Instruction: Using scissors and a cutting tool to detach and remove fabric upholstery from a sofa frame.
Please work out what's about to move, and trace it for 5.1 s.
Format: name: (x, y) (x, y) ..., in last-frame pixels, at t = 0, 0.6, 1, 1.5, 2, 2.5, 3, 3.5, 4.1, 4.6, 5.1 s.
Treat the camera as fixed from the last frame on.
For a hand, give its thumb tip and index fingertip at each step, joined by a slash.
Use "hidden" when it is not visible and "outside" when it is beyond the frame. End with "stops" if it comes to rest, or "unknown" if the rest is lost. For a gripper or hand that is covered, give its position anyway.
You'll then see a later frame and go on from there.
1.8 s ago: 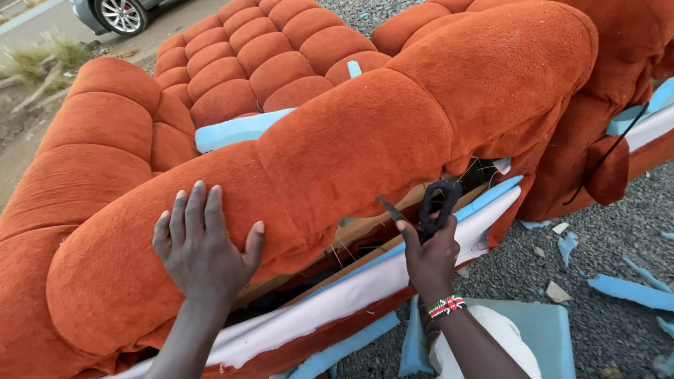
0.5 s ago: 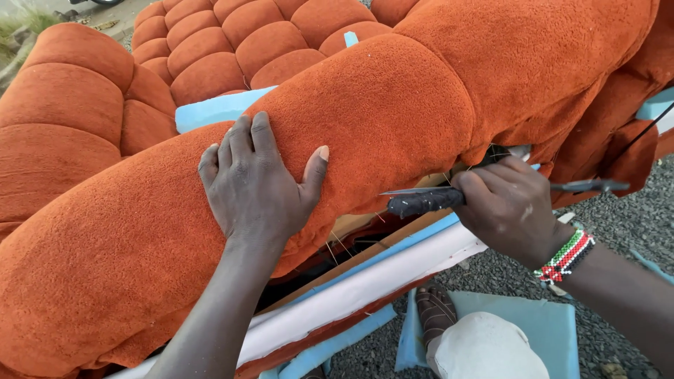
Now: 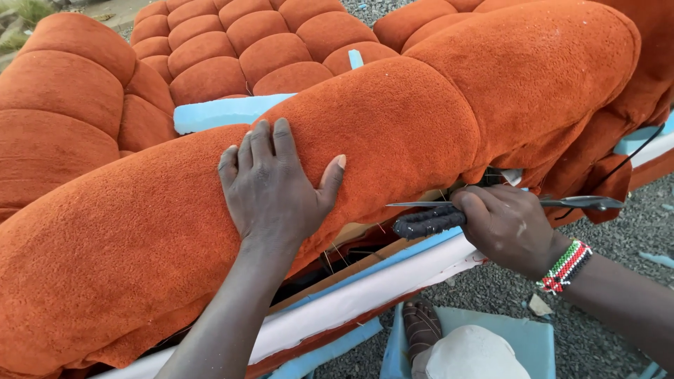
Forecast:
large black-handled scissors: (503, 208) (429, 120) (488, 152) (488, 158) (490, 159) (487, 183) (480, 217) (509, 176) (498, 170) (488, 157) (486, 229)
right hand: (461, 203)/(458, 204) (404, 162)/(400, 157) (443, 170)/(447, 167) (443, 171)/(447, 171) (445, 174)/(445, 172) (436, 197)/(454, 178) (422, 228)/(434, 210) (452, 193)/(459, 185) (447, 184)/(445, 181) (424, 184)/(434, 184) (438, 232)/(447, 217)

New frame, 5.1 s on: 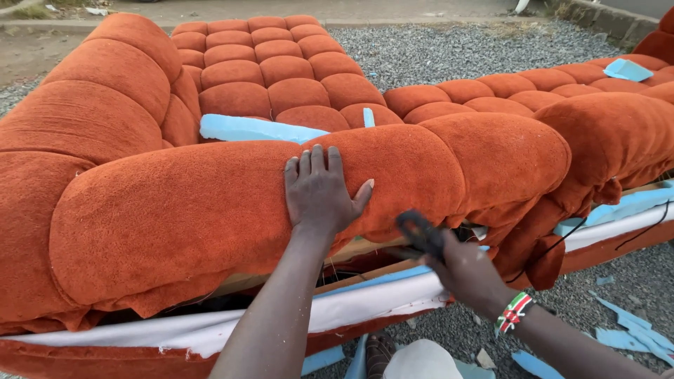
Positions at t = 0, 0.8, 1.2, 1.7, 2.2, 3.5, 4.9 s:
large black-handled scissors: (461, 265) (470, 267) (517, 329) (510, 274) (496, 256) (475, 172) (487, 221)
left hand: (371, 182)/(331, 149) (368, 183)/(334, 155) (390, 228)/(396, 250) (431, 191)/(405, 150) (436, 187)/(404, 147) (427, 173)/(404, 147) (427, 173)/(405, 148)
right hand: (425, 261)/(433, 252) (438, 264)/(455, 257) (483, 302)/(494, 312) (477, 259)/(499, 259) (460, 244)/(474, 241) (447, 199)/(450, 179) (461, 217)/(468, 216)

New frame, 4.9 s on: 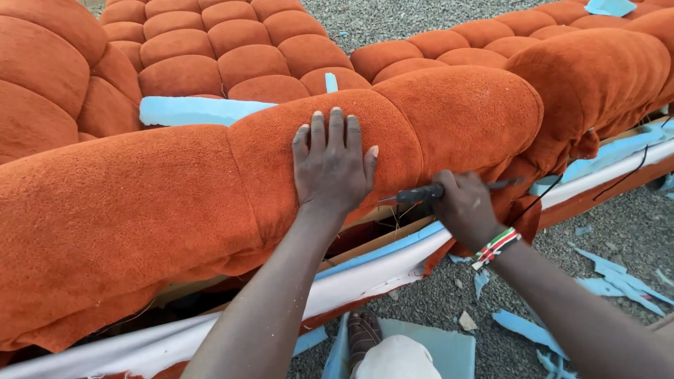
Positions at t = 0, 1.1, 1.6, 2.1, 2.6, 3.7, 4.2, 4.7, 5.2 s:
large black-handled scissors: (455, 191) (436, 208) (461, 200) (468, 173) (462, 169) (456, 248) (425, 250) (298, 323) (291, 321)
left hand: (376, 146)/(350, 118) (379, 148)/(350, 118) (379, 149)/(350, 119) (378, 149)/(350, 120) (376, 151)/(351, 122) (371, 148)/(353, 121) (255, 194)/(211, 148) (256, 280)/(276, 266) (263, 264)/(285, 262)
right hand: (427, 189)/(434, 187) (404, 211)/(421, 209) (435, 200)/(440, 197) (417, 181)/(429, 183) (419, 169)/(432, 174) (429, 251)/(440, 233) (382, 240)/(409, 223) (282, 295)/(302, 299) (277, 297)/(276, 286)

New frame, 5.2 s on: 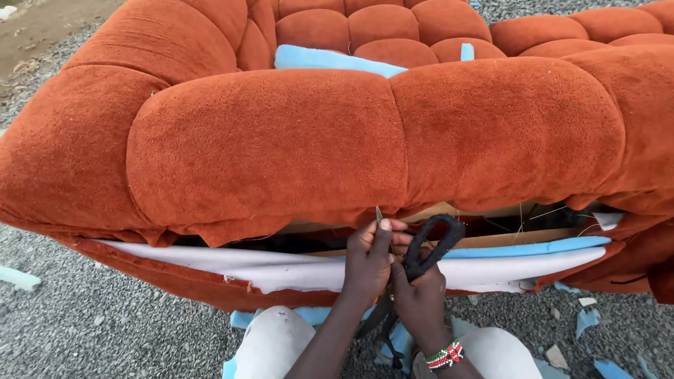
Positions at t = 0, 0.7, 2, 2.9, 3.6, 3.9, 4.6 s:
large black-handled scissors: (400, 284) (433, 272) (446, 272) (452, 286) (464, 290) (447, 278) (435, 269)
left hand: (387, 222)/(405, 227) (391, 219)/(414, 221) (391, 247)/(388, 246) (393, 222)/(387, 202) (394, 239)/(368, 234) (388, 213)/(370, 116) (394, 200)/(388, 117)
right hand: (392, 257)/(390, 247) (409, 258)/(429, 243) (412, 245)/(420, 266) (431, 253)/(441, 264) (450, 257)/(462, 257) (414, 260)/(428, 258) (409, 253)/(423, 242)

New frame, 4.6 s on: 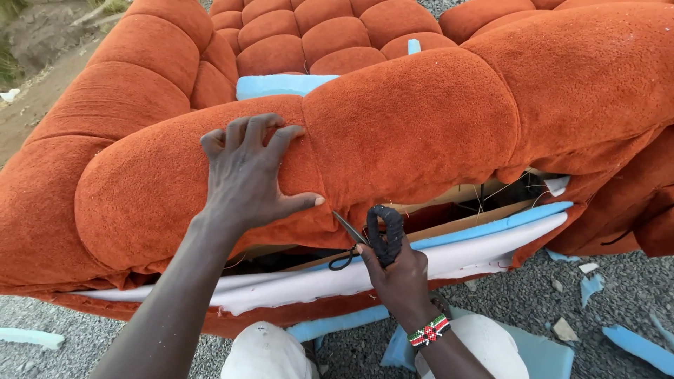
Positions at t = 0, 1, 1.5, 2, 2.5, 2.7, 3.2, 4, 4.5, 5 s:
large black-handled scissors: (390, 263) (414, 245) (435, 200) (430, 236) (413, 166) (518, 170) (574, 203) (580, 166) (572, 188) (560, 120)
left hand: (323, 206)/(300, 133) (324, 175)/(293, 120) (317, 166)/(295, 122) (319, 164)/(296, 121) (314, 158)/(296, 121) (318, 164)/(295, 124) (442, 145)/(366, 85) (436, 141)/(364, 86) (434, 137)/(364, 87) (412, 120)/(369, 88)
right hand: (360, 252)/(378, 239) (367, 239)/(390, 222) (376, 201)/(394, 194) (389, 222)/(398, 224) (357, 191)/(370, 172) (450, 188)/(458, 163) (515, 203)/(539, 185) (516, 167)/(536, 167) (493, 166)/(512, 180) (495, 138)/(511, 144)

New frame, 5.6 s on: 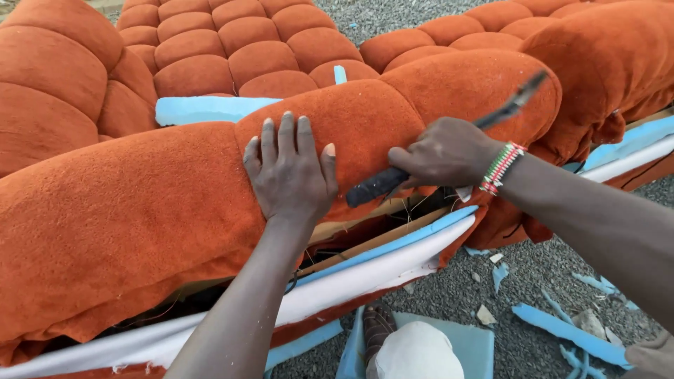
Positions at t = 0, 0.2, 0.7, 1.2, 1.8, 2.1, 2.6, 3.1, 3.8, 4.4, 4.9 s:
large black-handled scissors: (448, 147) (441, 153) (480, 179) (445, 236) (434, 273) (426, 260) (426, 264) (424, 260) (369, 271) (443, 266) (469, 229)
left hand: (330, 145)/(302, 120) (329, 146)/(301, 121) (335, 146)/(303, 121) (333, 148)/(303, 120) (384, 204)/(387, 212) (414, 242)/(417, 257) (382, 207)/(356, 187) (382, 217)/(357, 201) (371, 238)/(372, 244) (317, 147)/(277, 120) (325, 142)/(278, 117)
right hand: (399, 189)/(408, 159) (397, 201)/(412, 177) (429, 195)/(443, 177) (400, 266)/(409, 246) (454, 241)/(445, 251) (437, 226)/(436, 238) (433, 224)/(435, 238) (429, 222)/(431, 235) (372, 241)/(371, 240) (422, 242)/(442, 241) (431, 213)/(422, 206)

